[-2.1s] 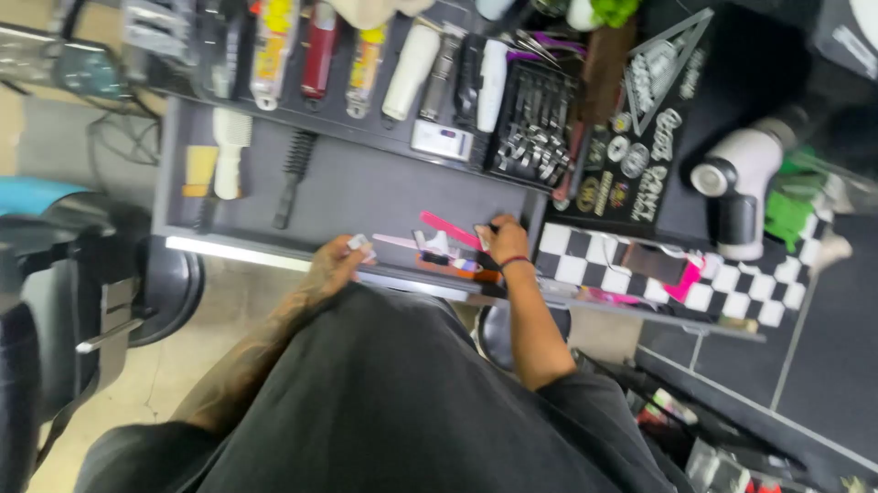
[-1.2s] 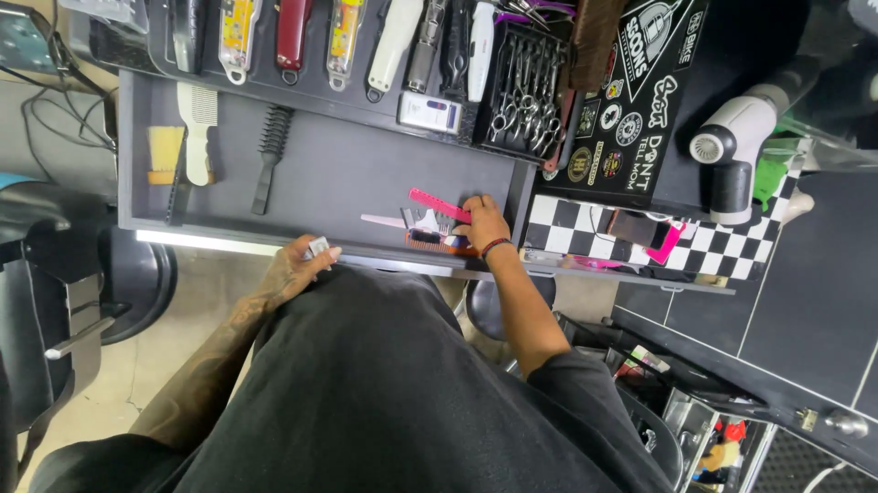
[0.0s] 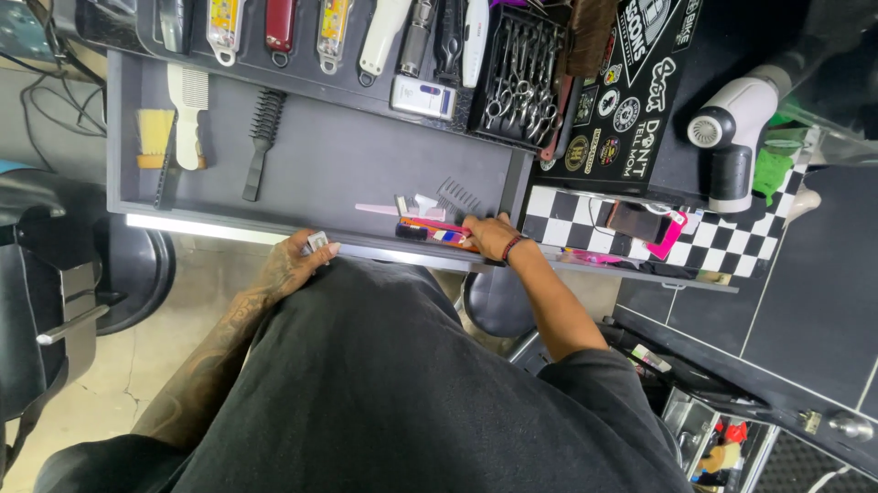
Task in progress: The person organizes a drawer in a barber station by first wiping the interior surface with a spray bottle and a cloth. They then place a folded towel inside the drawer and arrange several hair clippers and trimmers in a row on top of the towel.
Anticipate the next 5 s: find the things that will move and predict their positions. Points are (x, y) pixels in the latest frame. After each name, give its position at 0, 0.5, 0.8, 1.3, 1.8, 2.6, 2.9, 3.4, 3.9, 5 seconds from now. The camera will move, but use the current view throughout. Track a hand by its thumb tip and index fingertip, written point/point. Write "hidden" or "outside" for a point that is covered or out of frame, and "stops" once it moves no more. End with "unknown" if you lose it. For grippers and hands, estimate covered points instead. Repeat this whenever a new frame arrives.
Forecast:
hot pink comb: (436, 226) (473, 230) (379, 204) (317, 192) (258, 168) (237, 149) (222, 138) stops
orange comb: (439, 237) (466, 244) (346, 214) (244, 194) (239, 160) (224, 111) (215, 113) stops
white clipper guards: (317, 242) (321, 236) (343, 219) (311, 198) (261, 162) (239, 143) (230, 142) stops
small white T-shaped brush: (425, 204) (425, 204) (425, 204) (425, 204) (425, 204) (424, 208) (421, 210) (351, 219) (339, 216) (216, 191)
small black clipper blade: (402, 205) (402, 205) (402, 205) (402, 205) (402, 205) (402, 205) (402, 205) (404, 206) (331, 225) (208, 191)
pale pink tapered comb: (392, 210) (392, 210) (392, 210) (392, 210) (392, 210) (392, 210) (392, 210) (392, 210) (392, 210) (420, 205)
striped fade brush: (428, 234) (428, 234) (428, 234) (428, 234) (428, 234) (428, 234) (428, 234) (428, 234) (428, 234) (468, 207)
left hand: (337, 245)/(325, 246) (344, 238)/(338, 239) (374, 217)/(373, 222) (333, 189)/(334, 194) (290, 167)/(279, 165) (252, 160)/(232, 119) (281, 182)/(274, 138) (357, 211)/(361, 207) (337, 185)/(348, 200) (382, 212)/(381, 202)
right hand: (465, 244)/(468, 236) (516, 252)/(514, 239) (413, 233)/(406, 225) (352, 236)/(343, 203) (390, 228)/(383, 219) (428, 221)/(436, 208) (422, 218)/(433, 213) (406, 208)/(418, 200) (409, 199)/(412, 196) (471, 231)/(483, 228)

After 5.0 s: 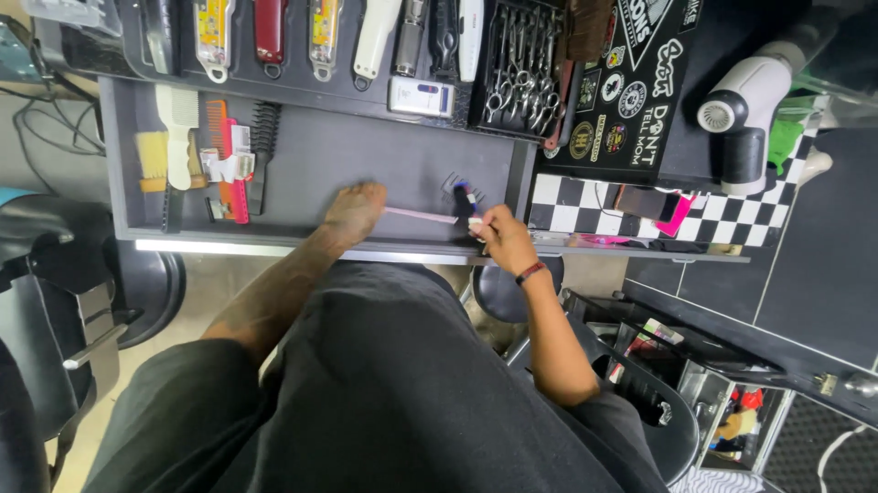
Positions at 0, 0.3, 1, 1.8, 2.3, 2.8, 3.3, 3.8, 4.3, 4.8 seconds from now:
white handheld air blower: (745, 99) (745, 99) (745, 99) (745, 99) (745, 99) (738, 89) (653, 181) (400, 236) (393, 182) (458, 197)
black wide-tooth comb: (460, 189) (460, 189) (457, 188) (447, 201) (197, 128) stops
pale pink tapered comb: (418, 215) (343, 168) (343, 168) (343, 168) (343, 168) hidden hidden hidden hidden hidden
striped fade brush: (468, 205) (480, 194) (276, 174) (215, 186) stops
left hand: (382, 212)/(380, 202) (343, 196)/(343, 196) (284, 160)/(279, 163) (324, 202)/(322, 198) (320, 219)/(312, 220) (292, 209)/(277, 165) (286, 226)/(273, 204) (288, 225)/(277, 201) (295, 230)/(270, 193) (295, 230)/(274, 193)
right hand: (473, 227)/(484, 222) (486, 217)/(492, 213) (463, 203)/(477, 185) (459, 217)/(469, 204) (557, 207)/(551, 202) (702, 142)/(778, 120) (635, 229)/(666, 194) (407, 262)/(414, 229) (395, 215)/(413, 181) (446, 226)/(471, 198)

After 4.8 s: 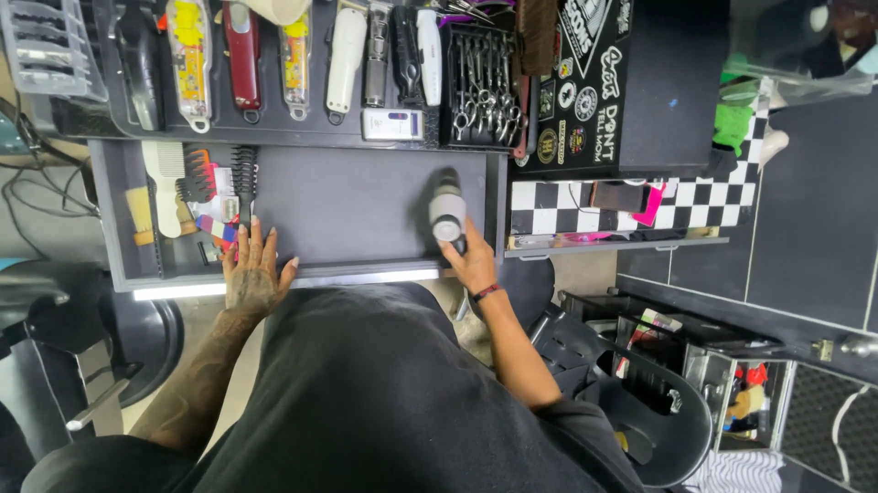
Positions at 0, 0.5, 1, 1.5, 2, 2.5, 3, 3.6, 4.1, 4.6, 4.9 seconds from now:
white handheld air blower: (447, 214) (426, 198) (499, 215) (486, 202) (494, 253) (472, 226) (449, 216) (382, 194) (465, 205) (508, 251) (473, 241)
right hand: (440, 242)/(460, 213) (430, 224)/(446, 190) (487, 237)/(490, 240) (474, 225)/(479, 223) (479, 273)/(483, 289) (463, 254)/(470, 259) (441, 248)/(447, 240) (384, 224)/(393, 196) (457, 232)/(466, 226) (502, 278)/(512, 273) (470, 258)/(477, 266)

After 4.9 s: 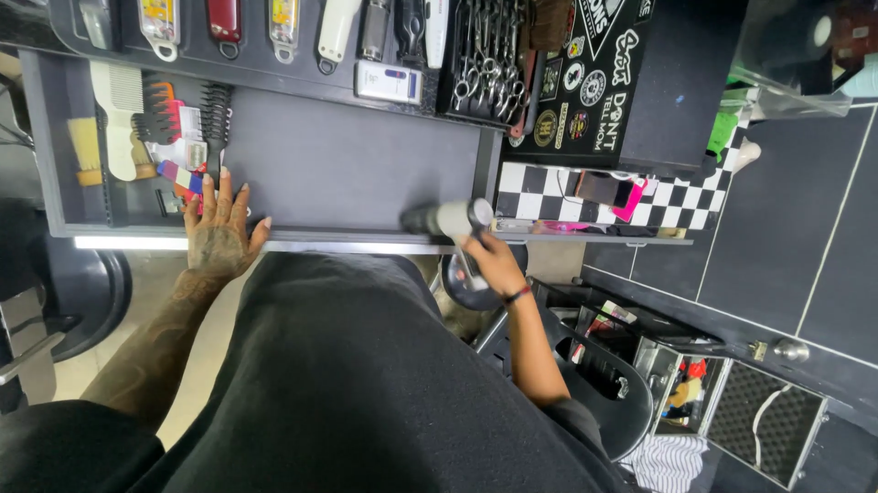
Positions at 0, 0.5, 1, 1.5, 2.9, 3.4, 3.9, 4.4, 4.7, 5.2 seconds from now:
white handheld air blower: (458, 219) (472, 217) (370, 234) (447, 207) (484, 240) (444, 165) (312, 160) (473, 171) (412, 168) (405, 180)
left hand: (269, 222)/(244, 187) (269, 224)/(243, 189) (271, 221)/(246, 186) (270, 222)/(246, 187) (271, 224)/(272, 202) (270, 225)/(273, 214) stops
right hand: (457, 236)/(461, 245) (461, 238)/(475, 247) (387, 263)/(388, 224) (438, 236)/(452, 220) (473, 260)/(482, 256) (428, 188)/(441, 178) (331, 189)/(335, 145) (454, 191)/(477, 181) (389, 192)/(403, 186) (397, 206)/(409, 192)

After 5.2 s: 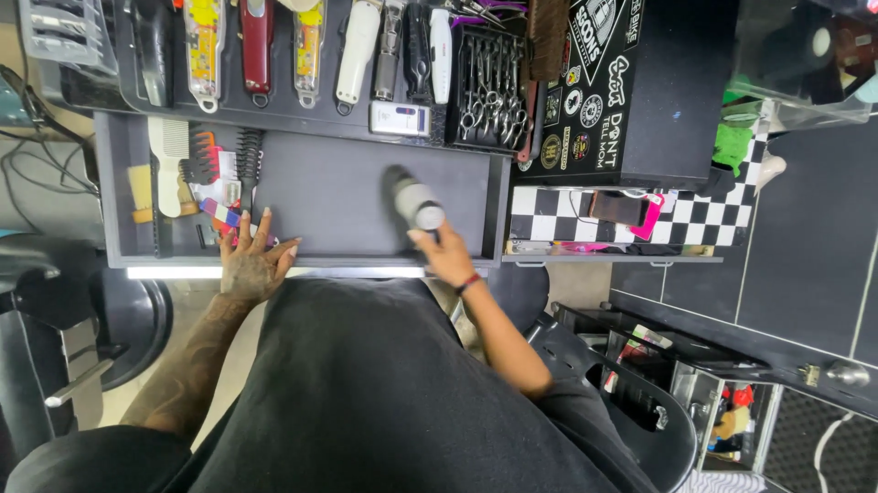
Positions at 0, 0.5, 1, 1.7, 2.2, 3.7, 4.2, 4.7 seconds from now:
white handheld air blower: (417, 205) (393, 236) (501, 209) (381, 226) (493, 227) (400, 193) (497, 246) (426, 192)
left hand: (295, 252)/(297, 245) (296, 251)/(295, 245) (297, 250)/(297, 245) (295, 251)/(288, 232) stops
right hand: (410, 230)/(422, 217) (393, 265)/(404, 249) (491, 233)/(505, 230) (385, 252)/(397, 251) (501, 249)/(511, 249) (392, 221)/(409, 193) (478, 267)/(496, 260) (417, 218)/(438, 193)

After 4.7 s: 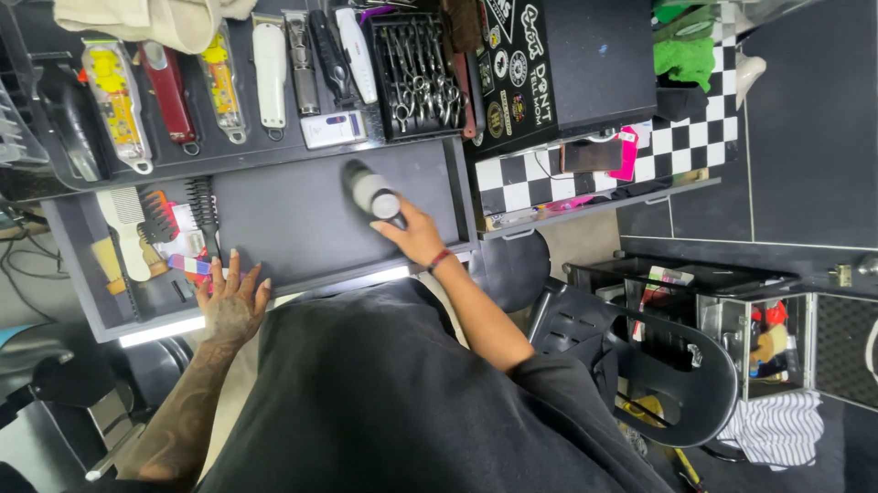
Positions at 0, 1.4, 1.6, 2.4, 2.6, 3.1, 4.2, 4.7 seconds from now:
white handheld air blower: (375, 196) (519, 189) (578, 124) (604, 16) stops
left hand: (268, 283)/(257, 268) (268, 285)/(258, 269) (267, 284)/(256, 271) (178, 274)/(161, 264) (172, 250)/(154, 254) (132, 253)/(134, 264) (277, 247)/(270, 249) (218, 243)/(193, 247)
right hand: (372, 224)/(388, 194) (515, 227)/(519, 215) (568, 171)/(609, 124) (601, 62)/outside (612, 78)/(655, 17) (592, 142)/(606, 119) (350, 277)/(351, 258) (373, 273)/(373, 256)

